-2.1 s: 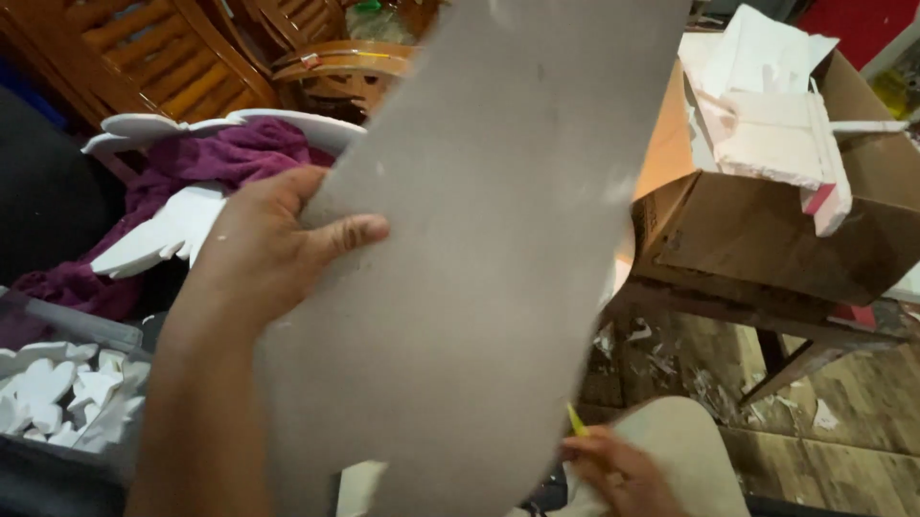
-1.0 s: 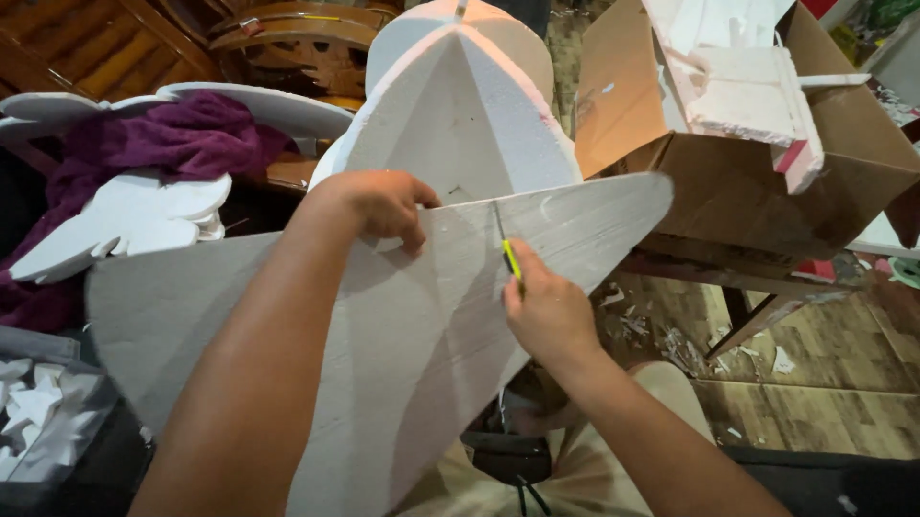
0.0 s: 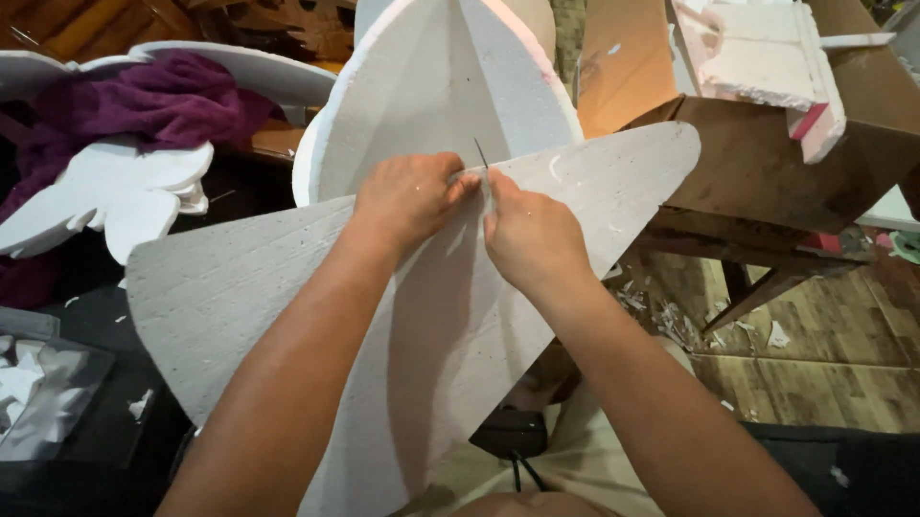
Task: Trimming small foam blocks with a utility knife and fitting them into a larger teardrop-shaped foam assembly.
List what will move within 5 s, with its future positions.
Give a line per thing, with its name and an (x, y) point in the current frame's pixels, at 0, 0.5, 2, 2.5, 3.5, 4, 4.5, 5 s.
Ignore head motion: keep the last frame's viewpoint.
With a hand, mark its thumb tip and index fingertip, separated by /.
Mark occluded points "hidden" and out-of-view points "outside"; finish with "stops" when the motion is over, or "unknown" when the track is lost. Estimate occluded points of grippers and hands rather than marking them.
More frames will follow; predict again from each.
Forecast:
yellow utility knife: (489, 177) hidden hidden (458, 233) (466, 323) (455, 304) (566, 422) (617, 278)
large white foam sheet: (381, 309) (361, 329) (393, 346) (381, 365) (377, 367) (363, 370) (360, 390) (376, 403)
triangular foam piece: hidden (606, 299) (787, 51) (744, 81) stops
shorter curved foam strip: hidden hidden hidden hidden hidden hidden (454, 276) (489, 239)
left hand: (470, 181)/(454, 182) (432, 170)/(415, 182) (444, 234)/(437, 213) (436, 239)/(423, 225) (391, 245)/(392, 241) (453, 206)/(408, 229) (402, 195)/(367, 230) (408, 182)/(396, 212)
right hand: (498, 219)/(496, 184) (606, 474)/(578, 428) (694, 161)/(688, 107) (476, 258)/(470, 233) (487, 360)/(475, 327) (477, 348)/(464, 315) (610, 459)/(574, 423) (578, 323)/(595, 292)

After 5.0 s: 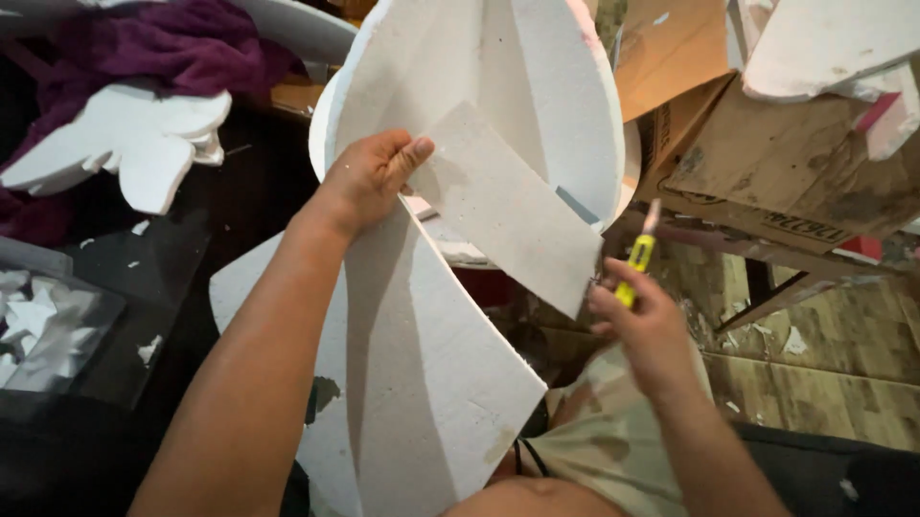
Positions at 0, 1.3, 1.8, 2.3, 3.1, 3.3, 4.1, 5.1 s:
yellow utility knife: (637, 261) (652, 213) (646, 204) (529, 302) (515, 206) (534, 232) (475, 212) (468, 209)
large white foam sheet: (377, 366) (366, 360) (369, 358) (373, 351) (412, 325) (416, 332) (449, 322) (444, 326)
shorter curved foam strip: (506, 208) (559, 147) (547, 163) (544, 171) stops
left hand: (425, 141)/(410, 174) (392, 203)/(405, 190) (411, 207)/(420, 197) (424, 174)/(443, 171) (419, 174)/(409, 189) (415, 181)/(404, 196) (452, 178)/(433, 199) (456, 182)/(434, 202)
right hand: (591, 304)/(610, 275) (610, 234)/(634, 225) (595, 224)/(624, 219) (499, 346)/(514, 319) (519, 256)/(509, 229) (521, 258)/(522, 234) (490, 253)/(486, 220) (483, 250)/(479, 232)

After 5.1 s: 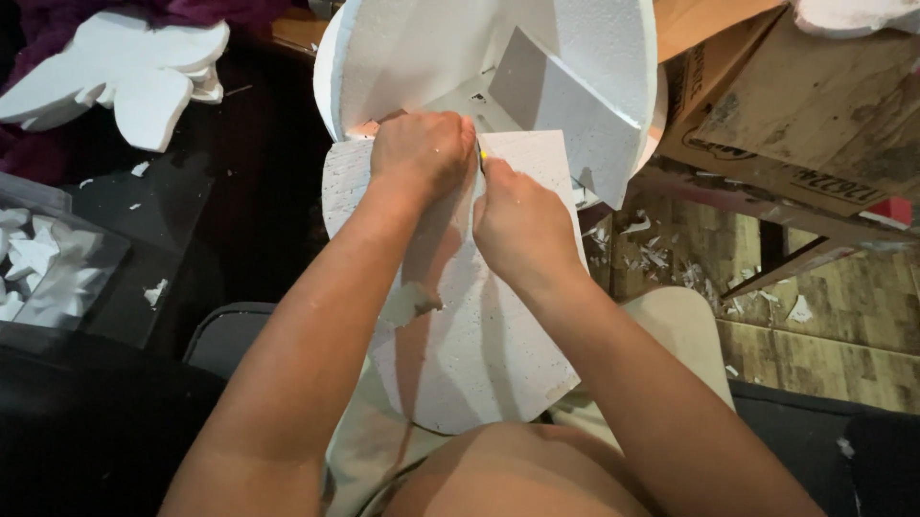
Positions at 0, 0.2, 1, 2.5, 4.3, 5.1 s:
yellow utility knife: (483, 155) (488, 182) (510, 310) (780, 311) hidden (577, 251)
large white foam sheet: (453, 280) (454, 283) (455, 284) (422, 304) outside outside
longer curved foam strip: hidden hidden hidden (474, 197) (453, 216) (486, 247)
left hand: (470, 127)/(445, 150) (468, 131)/(447, 154) (482, 153)/(456, 152) (387, 62)/(351, 117) (343, 146)/(336, 187) (387, 178)/(388, 190)
right hand: (497, 199)/(493, 181) (503, 226)/(497, 200) (539, 369)/(522, 323) (765, 382)/(731, 342) unknown

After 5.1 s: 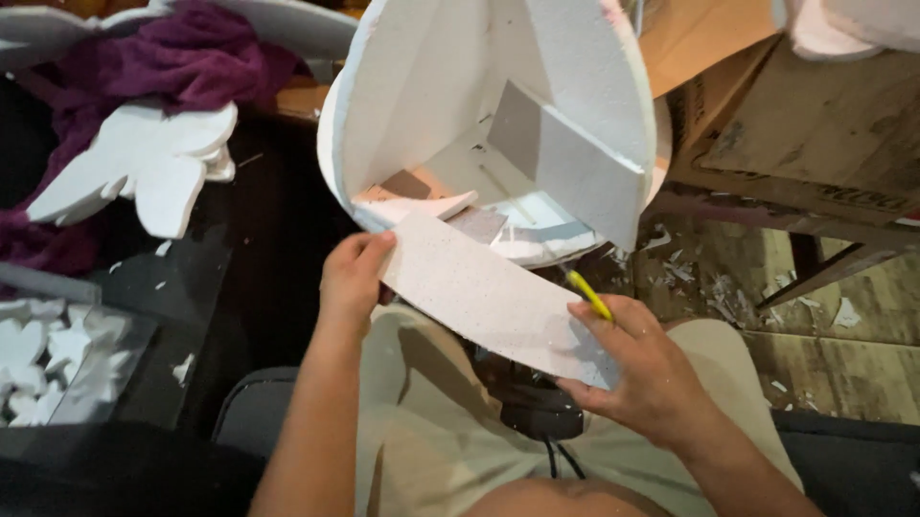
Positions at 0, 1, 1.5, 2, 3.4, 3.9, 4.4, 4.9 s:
yellow utility knife: (589, 296) hidden hidden hidden (596, 303) (603, 302) (645, 279) (658, 264)
shorter curved foam strip: (566, 161) (842, 45) (891, 27) outside hidden hidden hidden hidden
longer curved foam strip: (496, 299) (548, 294) (572, 262) (576, 255) (523, 288) (526, 289) (558, 285) (573, 276)
left hand: (391, 239)/(394, 248) (475, 264)/(468, 265) (491, 240)/(482, 262) (494, 239)/(488, 260) (461, 253)/(454, 267) (455, 251)/(429, 282) (438, 270)/(420, 238) (459, 255)/(459, 249)
right hand: (566, 383)/(574, 303) (765, 168)/(782, 166) unknown

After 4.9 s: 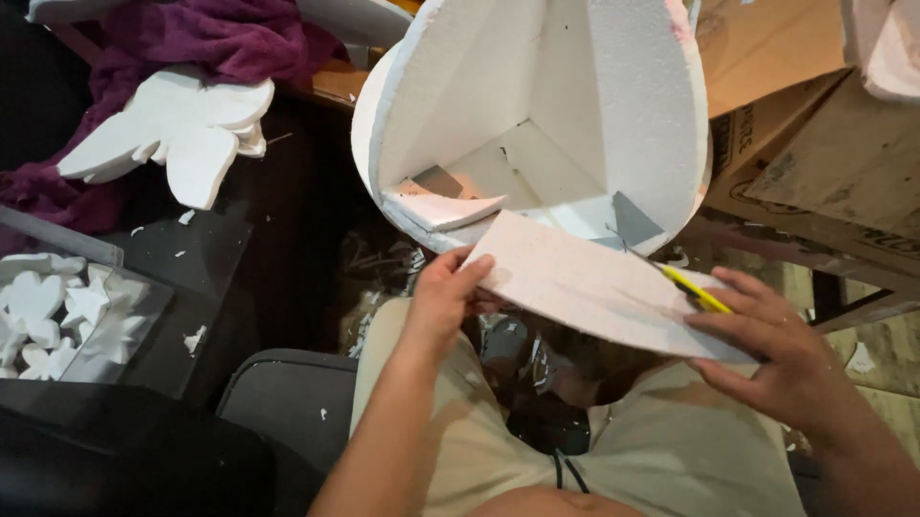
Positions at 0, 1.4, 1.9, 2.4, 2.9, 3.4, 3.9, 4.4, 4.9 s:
yellow utility knife: (694, 290) (521, 239) (508, 255) (583, 287) (637, 287) (637, 267) (609, 209) (581, 276) (603, 246)
longer curved foam strip: (604, 292) (355, 342) (295, 321) (488, 272) (586, 304) (589, 293) (559, 253) (544, 239) (545, 242)
left hand: (489, 258)/(488, 250) (436, 214)/(425, 208) (472, 217)/(468, 201) (414, 110)/(424, 137) (484, 251)/(464, 236) (471, 252)/(455, 255) (469, 243)/(463, 262) stops
right hand: (695, 365)/(689, 320) (514, 279)/(526, 239) (518, 264)/(523, 234) (561, 315)/(566, 294) (629, 310)/(629, 297) (632, 281)/(633, 285) (627, 218)/(625, 209) (581, 300)/(572, 248) (591, 268)/(592, 216)

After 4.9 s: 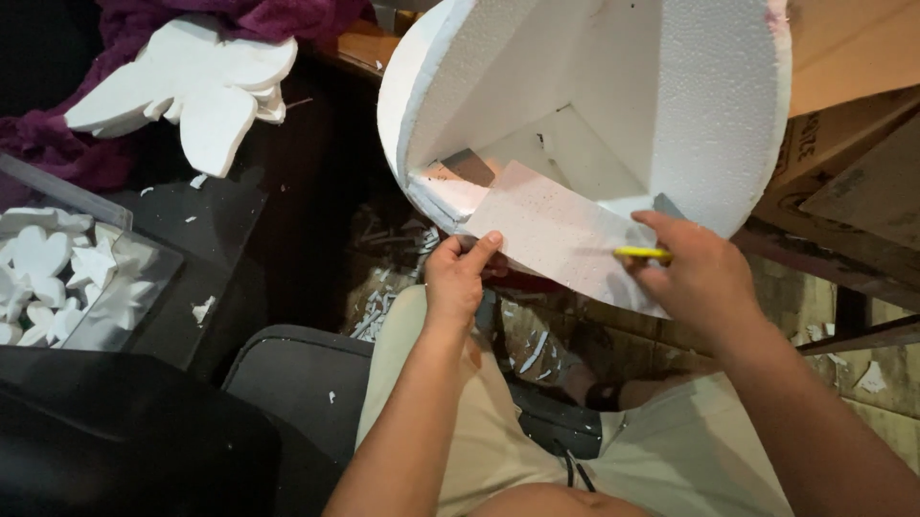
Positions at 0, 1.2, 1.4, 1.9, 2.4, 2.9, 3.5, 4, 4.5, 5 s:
yellow utility knife: (641, 253) (624, 311) (676, 298) (643, 283) (624, 239) (632, 233) (631, 224) (630, 221) (613, 213) (613, 216)
longer curved foam strip: (578, 241) (607, 273) (604, 276) (591, 311) (588, 267) (575, 257) (568, 242) (569, 239) stops
left hand: (496, 235)/(483, 251) (491, 263)/(499, 251) (494, 266)/(500, 257) (501, 279)/(502, 269) (509, 257)/(511, 269) (509, 248)/(516, 258) (509, 227)/(506, 255) (507, 229)/(496, 263) (506, 224)/(497, 259) (510, 226)/(504, 258)
right hand: (625, 275)/(633, 219) (650, 320)/(652, 303) (671, 312)/(669, 286) (620, 309)/(624, 306) (639, 252)/(624, 230) (646, 248)/(636, 217) (614, 231)/(635, 225) (613, 229)/(631, 225) (598, 216)/(614, 219) (600, 218)/(613, 219)

